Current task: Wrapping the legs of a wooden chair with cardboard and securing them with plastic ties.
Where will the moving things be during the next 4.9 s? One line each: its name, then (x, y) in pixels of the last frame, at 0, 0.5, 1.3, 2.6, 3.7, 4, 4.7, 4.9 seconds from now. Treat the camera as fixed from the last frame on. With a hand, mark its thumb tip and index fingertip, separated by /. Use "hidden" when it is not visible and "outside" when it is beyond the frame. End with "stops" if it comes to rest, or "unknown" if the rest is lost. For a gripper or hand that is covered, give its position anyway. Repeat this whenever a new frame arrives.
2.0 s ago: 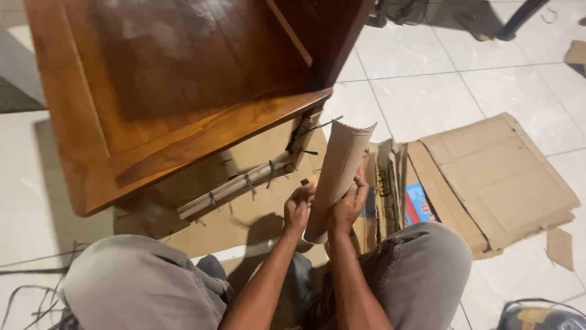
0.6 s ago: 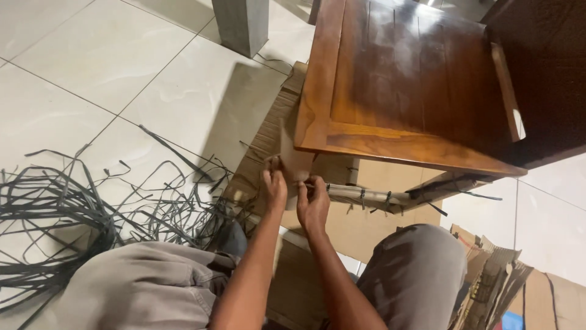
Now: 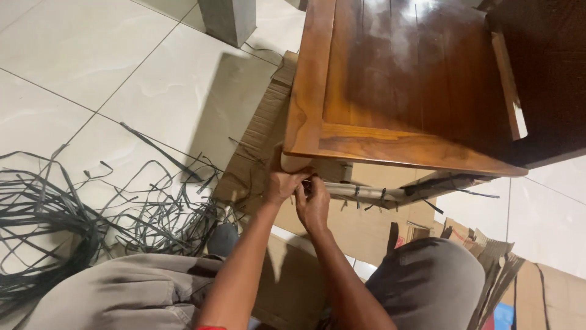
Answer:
curved brown cardboard piece: (293, 165) (290, 166) (327, 161) (347, 190) (363, 199) (357, 197) (355, 201) (354, 201)
wooden chair: (403, 90) (398, 93) (422, 68) (423, 92) stops
left hand: (320, 171)/(296, 146) (313, 160)/(296, 149) (345, 175)/(326, 158) (370, 191)/(358, 182) (382, 217)/(363, 176) (376, 213)/(355, 178) (367, 220)/(346, 183) (363, 220)/(345, 185)
right hand: (299, 186)/(304, 182) (441, 175)/(458, 173) (475, 126)/(479, 130) (500, 139)/(502, 131) (391, 215)/(396, 201) (370, 219)/(377, 203) (361, 220)/(368, 210) (362, 226)/(368, 213)

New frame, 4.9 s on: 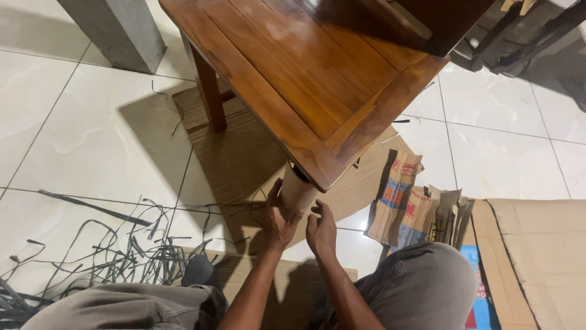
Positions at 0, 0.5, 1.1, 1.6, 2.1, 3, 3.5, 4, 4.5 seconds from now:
black plastic tie: hidden hidden hidden hidden (208, 246) (217, 237) (222, 237) (222, 223) (234, 209)
left hand: (308, 212)/(282, 182) (271, 207)/(262, 201) (259, 237)/(251, 225) (231, 247)/(220, 236) (190, 244)/(175, 242) (225, 238)/(228, 238) (211, 225)/(221, 224) (180, 210)/(185, 203) (227, 202)/(233, 202)
right hand: (312, 216)/(317, 201) (291, 246)/(293, 241) (261, 267)/(267, 265) (236, 272)/(241, 257) (256, 244)/(255, 237) (252, 254)/(252, 231) (234, 250)/(227, 240) (266, 225)/(264, 224) (243, 222)/(245, 216)

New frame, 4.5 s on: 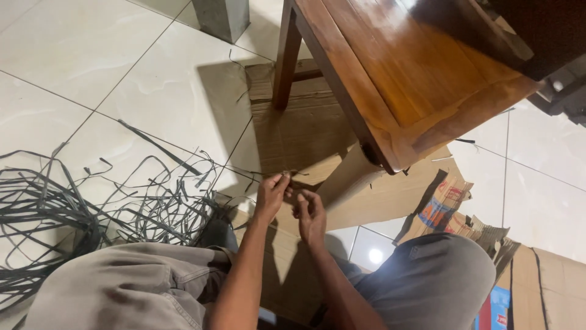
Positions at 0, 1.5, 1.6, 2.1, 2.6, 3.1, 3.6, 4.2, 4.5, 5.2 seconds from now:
left hand: (288, 175)/(291, 178) (372, 173)/(352, 144) (370, 173)/(350, 144) (370, 170)/(352, 155) (366, 175)/(350, 151) (333, 157)/(342, 147) (335, 172)/(344, 157) (337, 161)/(346, 153) (339, 165)/(344, 151) (344, 139)/(342, 141)
right hand: (299, 197)/(301, 192) (365, 182)/(383, 190) (367, 185)/(382, 190) (398, 173)/(398, 177) (354, 183)/(362, 171) (346, 170)/(367, 150) stops

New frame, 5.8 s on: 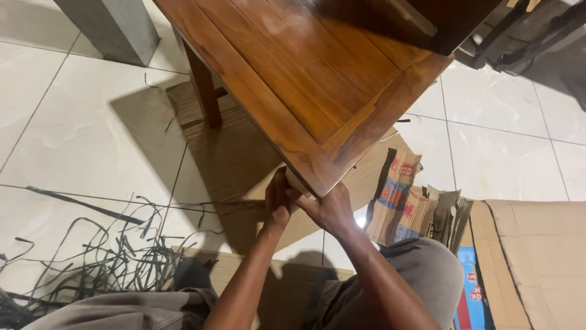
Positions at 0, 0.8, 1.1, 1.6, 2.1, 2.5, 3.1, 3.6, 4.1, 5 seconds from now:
curved brown cardboard piece: (295, 185) (301, 195) (303, 196) (300, 195) (296, 192) stops
black plastic tie: hidden hidden hidden (281, 165) (280, 174) (283, 177) (266, 189) (290, 200) (286, 200) (301, 199)
left hand: (285, 175)/(299, 171) (284, 171)/(296, 167) (288, 173)/(301, 165) (286, 176)/(295, 167) (284, 178)/(291, 170) (285, 177)/(289, 172) (279, 195)/(254, 185) (293, 201)/(293, 201) (297, 201)/(300, 204) (305, 205)/(303, 205)
right hand: (292, 197)/(307, 173) (357, 164)/(354, 162) (328, 174)/(328, 167) (334, 189)/(331, 191) (292, 204)/(308, 193) (297, 201)/(308, 186) (299, 200)/(308, 184) (298, 201)/(308, 186) (302, 201)/(321, 196) (308, 220)/(308, 217)

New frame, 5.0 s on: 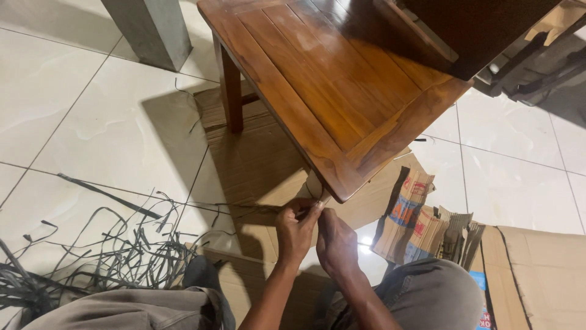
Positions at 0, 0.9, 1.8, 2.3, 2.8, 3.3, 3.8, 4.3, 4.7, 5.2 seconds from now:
black plastic tie: (317, 202) (312, 215) (306, 214) (313, 211) (313, 208) (314, 206) (316, 205) (312, 210) (312, 210) (312, 200)
left hand: (320, 207)/(318, 208) (308, 217)/(307, 215) (305, 218)/(300, 213) (309, 220)/(308, 221) (306, 212)/(304, 213) (302, 204)/(311, 195) (315, 206)/(318, 209) (316, 216)/(295, 229) (302, 209)/(299, 212) (290, 204)/(295, 202)
right hand: (322, 222)/(322, 219) (322, 221)/(319, 220) (311, 208)/(312, 218) (318, 216)/(316, 217) (318, 214)/(318, 214) (321, 211)/(316, 216) (316, 213)/(314, 217) (318, 218)/(314, 216) (318, 220)/(318, 214) (331, 214)/(330, 213)

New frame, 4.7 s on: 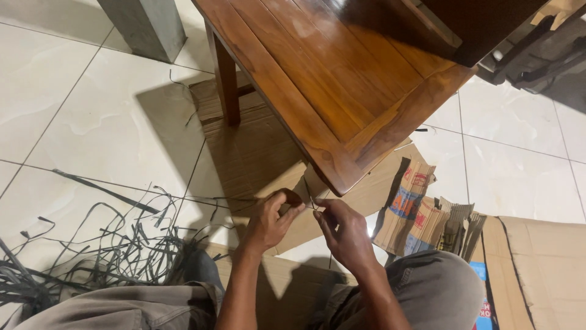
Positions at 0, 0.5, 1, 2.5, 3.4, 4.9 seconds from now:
black plastic tie: (310, 204) (310, 193) (319, 196) (313, 193) (311, 202) (310, 198)
left hand: (300, 204)/(297, 206) (289, 197)/(293, 195) (289, 187)/(297, 191) (289, 190)/(291, 193) (310, 204)/(306, 207) (312, 201)/(307, 204)
right hand: (316, 214)/(317, 208) (330, 208)/(329, 206) (338, 202)/(336, 208) (335, 207)/(329, 202) (319, 210)/(313, 199) (316, 206)/(314, 200)

